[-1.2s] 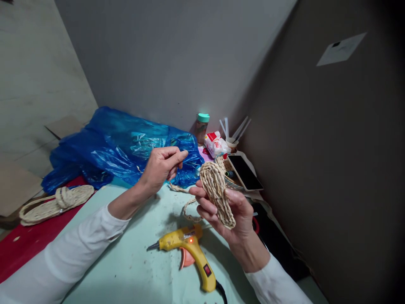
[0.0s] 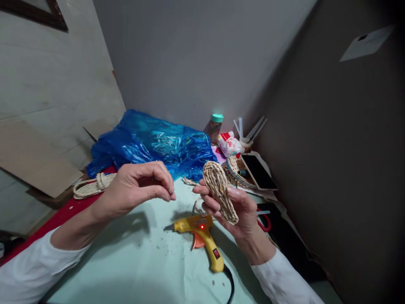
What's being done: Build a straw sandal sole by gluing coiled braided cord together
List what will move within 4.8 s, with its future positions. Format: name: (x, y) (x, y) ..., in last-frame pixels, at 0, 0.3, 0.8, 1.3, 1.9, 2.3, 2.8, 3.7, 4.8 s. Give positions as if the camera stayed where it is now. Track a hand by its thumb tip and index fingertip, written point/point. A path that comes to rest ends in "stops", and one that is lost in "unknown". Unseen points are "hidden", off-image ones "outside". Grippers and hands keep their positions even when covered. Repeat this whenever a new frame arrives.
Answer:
coiled braided straw sole: (220, 191) (220, 190) (223, 187) (220, 187) (218, 188) (211, 180) (211, 183) (203, 184) (208, 182)
left hand: (174, 193)/(169, 197) (179, 189)/(180, 190) (195, 154)/(199, 166) (207, 166)/(209, 171) (208, 166)/(209, 172) (203, 158)/(205, 154) (209, 172)/(208, 154) (204, 178)/(203, 158) (197, 157)/(193, 155)
right hand: (228, 189)/(203, 183) (229, 188)/(202, 182) (232, 185)/(207, 179) (228, 185)/(206, 180) (225, 185)/(204, 181) (210, 188)/(201, 175) (207, 192)/(208, 173) (204, 193)/(205, 174) (208, 191)/(209, 174)

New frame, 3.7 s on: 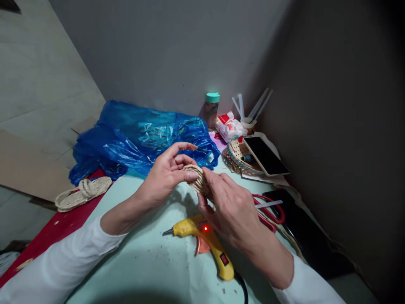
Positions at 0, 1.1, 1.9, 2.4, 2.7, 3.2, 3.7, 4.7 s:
coiled braided straw sole: (200, 182) (207, 177) (239, 171) (241, 175) (241, 174) (240, 176) (232, 175) (161, 201)
left hand: (201, 175)/(198, 150) (189, 149)/(185, 147) (188, 149)/(176, 165) (189, 149)/(170, 169) (192, 155)/(195, 162) (189, 156)/(187, 166) (197, 163)/(198, 173) (142, 187)/(134, 206)
right hand: (203, 192)/(202, 169) (207, 189)/(207, 168) (247, 168)/(218, 157) (251, 168)/(216, 162) (251, 168)/(216, 162) (250, 168)/(214, 162) (239, 172)/(209, 162) (172, 207)/(158, 182)

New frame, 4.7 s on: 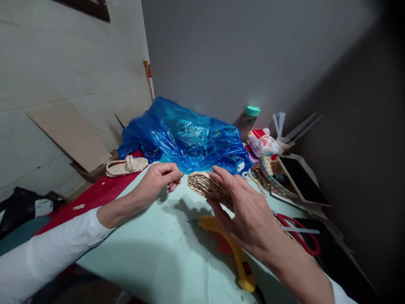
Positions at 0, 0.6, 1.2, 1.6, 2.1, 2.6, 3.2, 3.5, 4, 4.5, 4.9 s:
coiled braided straw sole: (208, 187) (210, 190) (229, 178) (230, 180) (229, 183) (226, 184) (216, 196) (211, 199) (213, 198) (211, 199) (205, 203)
left hand: (185, 172)/(175, 186) (189, 188)/(196, 175) (183, 183)/(184, 182) (184, 185)/(189, 174) (178, 184)/(184, 187) (160, 256)/(175, 253) (192, 186)/(198, 181) (189, 184)/(194, 179) (192, 189)/(188, 184) (189, 176)/(191, 175) (204, 205)/(209, 179)
right hand: (214, 196)/(212, 169) (214, 199)/(212, 175) (225, 188)/(232, 162) (227, 190)/(232, 166) (228, 192)/(231, 169) (227, 195)/(229, 171) (219, 206)/(219, 179) (213, 210)/(216, 181) (215, 206)/(217, 179) (213, 208)/(214, 180) (208, 216)/(208, 182)

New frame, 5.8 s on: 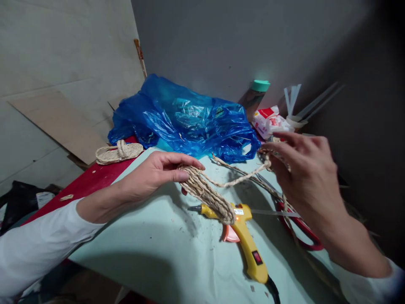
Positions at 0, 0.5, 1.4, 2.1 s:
coiled braided straw sole: (207, 195) (208, 190) (213, 232) (221, 231)
left hand: (195, 174)/(203, 168) (196, 172)/(202, 167) (200, 197)/(208, 195) (201, 205)/(223, 183)
right hand: (268, 156)/(259, 151) (231, 189)/(221, 180) (231, 182)/(229, 177) (226, 183)/(220, 180)

